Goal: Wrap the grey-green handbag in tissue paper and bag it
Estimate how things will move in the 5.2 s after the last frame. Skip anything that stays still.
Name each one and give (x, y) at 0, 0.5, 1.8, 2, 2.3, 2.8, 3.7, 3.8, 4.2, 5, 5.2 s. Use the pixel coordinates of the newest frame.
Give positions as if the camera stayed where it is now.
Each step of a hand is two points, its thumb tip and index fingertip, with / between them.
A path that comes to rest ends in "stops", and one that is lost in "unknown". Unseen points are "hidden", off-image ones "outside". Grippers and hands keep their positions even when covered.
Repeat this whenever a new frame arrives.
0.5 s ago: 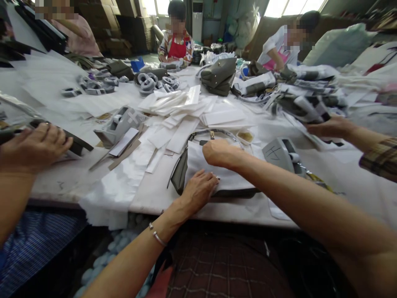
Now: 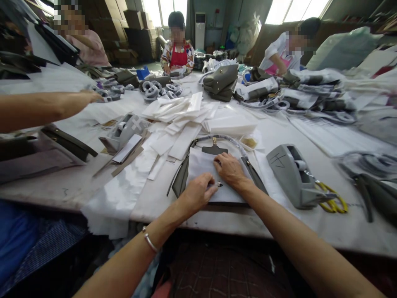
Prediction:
white tissue sheet: (216, 176) (217, 179) (219, 183) (219, 183) (218, 183) (218, 186) (218, 184) (218, 184) (218, 184) (215, 182) (214, 181)
left hand: (214, 187)/(214, 185) (213, 167)/(214, 168) (212, 163)/(209, 166) (213, 161)/(209, 165) (212, 161)/(208, 162) (206, 165)/(207, 167) (212, 191)/(225, 189) (216, 203)/(225, 189) (225, 206)/(225, 185) (220, 210)/(223, 196) (218, 209)/(222, 196)
right hand: (216, 163)/(215, 162) (218, 163)/(218, 166) (215, 162)/(223, 168) (216, 160)/(222, 164) (216, 159)/(224, 148) (227, 148)/(217, 158) (212, 162)/(219, 170) (212, 162)/(219, 170) (213, 161)/(219, 168) (218, 189)/(216, 189) (218, 189)/(215, 190)

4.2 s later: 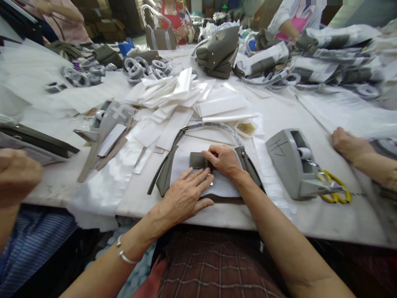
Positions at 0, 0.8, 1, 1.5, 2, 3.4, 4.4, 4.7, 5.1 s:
left hand: (213, 202)/(215, 178) (209, 205)/(212, 190) (207, 204)/(211, 190) (204, 203)/(212, 189) (204, 200)/(212, 192) (214, 193)/(221, 177) (216, 202)/(226, 188) (215, 201)/(226, 187) (219, 201)/(225, 187)
right hand: (203, 152)/(210, 159) (207, 184)/(204, 184) (207, 183)/(204, 184) (208, 182)/(205, 179) (209, 181)/(204, 179) (242, 134)/(242, 131) (271, 220)/(274, 212) (271, 215)/(272, 220) (240, 141)/(237, 141)

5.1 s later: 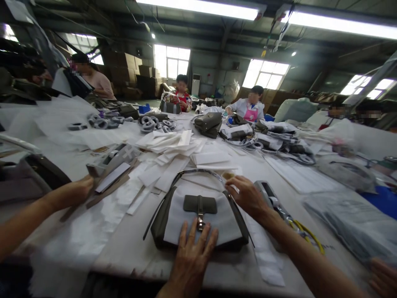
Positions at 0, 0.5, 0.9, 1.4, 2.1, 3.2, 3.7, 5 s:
white rectangular foam pad: (212, 157) (209, 162) (204, 218) (204, 224) (203, 227) (202, 227) (202, 226) (210, 226)
left hand: (211, 249)/(217, 230) (209, 248)/(217, 231) (205, 253)/(215, 238) (203, 256)/(212, 243) (212, 238)/(213, 215) (213, 244)/(218, 225) (210, 246)/(220, 230) outside
right hand: (227, 185)/(225, 186) (222, 170)/(218, 165) (215, 230)/(204, 218) (214, 238)/(201, 226) (215, 245)/(205, 237) (217, 250)/(211, 219) (224, 241)/(214, 223) (217, 252)/(209, 225)

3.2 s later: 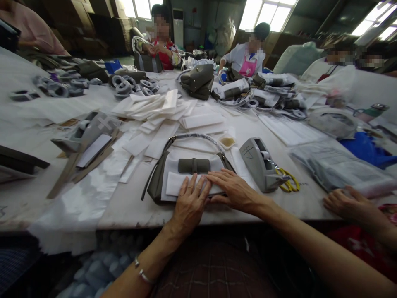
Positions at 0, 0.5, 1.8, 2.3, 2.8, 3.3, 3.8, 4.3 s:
white rectangular foam pad: (195, 185) (196, 184) (204, 183) (199, 180) (195, 174) (197, 175) (196, 175) (195, 180)
white foam tube: hidden hidden hidden (93, 288) (142, 247) (193, 203) (190, 196) (190, 197)
left hand: (207, 197)/(211, 181) (204, 198)/(213, 185) (105, 283)/(105, 271) (106, 280)/(103, 281) unknown
right hand: (210, 200)/(204, 177) (217, 192)/(207, 180) (210, 201)/(202, 182) (212, 196)/(204, 184) (211, 190)/(205, 183) (212, 201)/(208, 185) (207, 195)/(202, 181) (212, 191)/(206, 187)

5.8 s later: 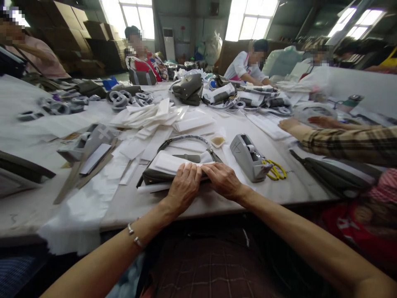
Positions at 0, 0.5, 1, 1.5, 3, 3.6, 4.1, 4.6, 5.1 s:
grey-green handbag: (183, 168) (178, 164) (177, 160) (173, 158) (174, 166) (178, 170) stops
white tissue sheet: (183, 162) (177, 162) (175, 157) (169, 156) (174, 163) (177, 169) stops
white rectangular foam pad: (184, 167) (178, 168) (173, 163) (167, 161) (176, 170) (182, 175) stops
white foam tube: (179, 185) (178, 183) (178, 180) (172, 177) (178, 185) (177, 192) stops
narrow white tissue strip: (232, 166) (232, 166) (233, 167) (226, 153) hidden hidden (201, 145) (201, 150) (199, 165)
left hand: (196, 178)/(200, 167) (186, 181)/(195, 169) (184, 176)/(189, 165) (182, 173)/(182, 159) (185, 182)/(193, 172) (191, 186)/(197, 179) (193, 186)/(197, 178) (191, 186)/(197, 178) (189, 185)/(195, 173)
right hand: (207, 176)/(200, 169) (222, 151)/(221, 144) (214, 144)/(215, 136) (233, 174)/(230, 175) unknown

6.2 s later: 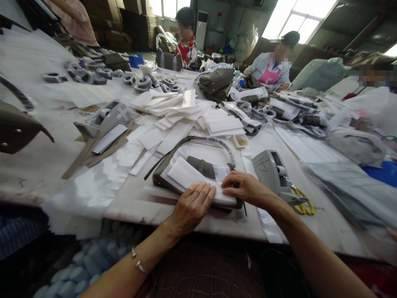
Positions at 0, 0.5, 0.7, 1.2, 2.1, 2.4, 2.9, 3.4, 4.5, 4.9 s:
right hand: (224, 192)/(223, 191) (224, 191)/(223, 190) (224, 192)/(223, 191) (225, 189)/(225, 192) (226, 207)/(231, 217) (242, 189)/(242, 189) (234, 177)/(225, 175) (233, 179)/(223, 174) (229, 185)/(229, 189) (241, 171)/(241, 173)

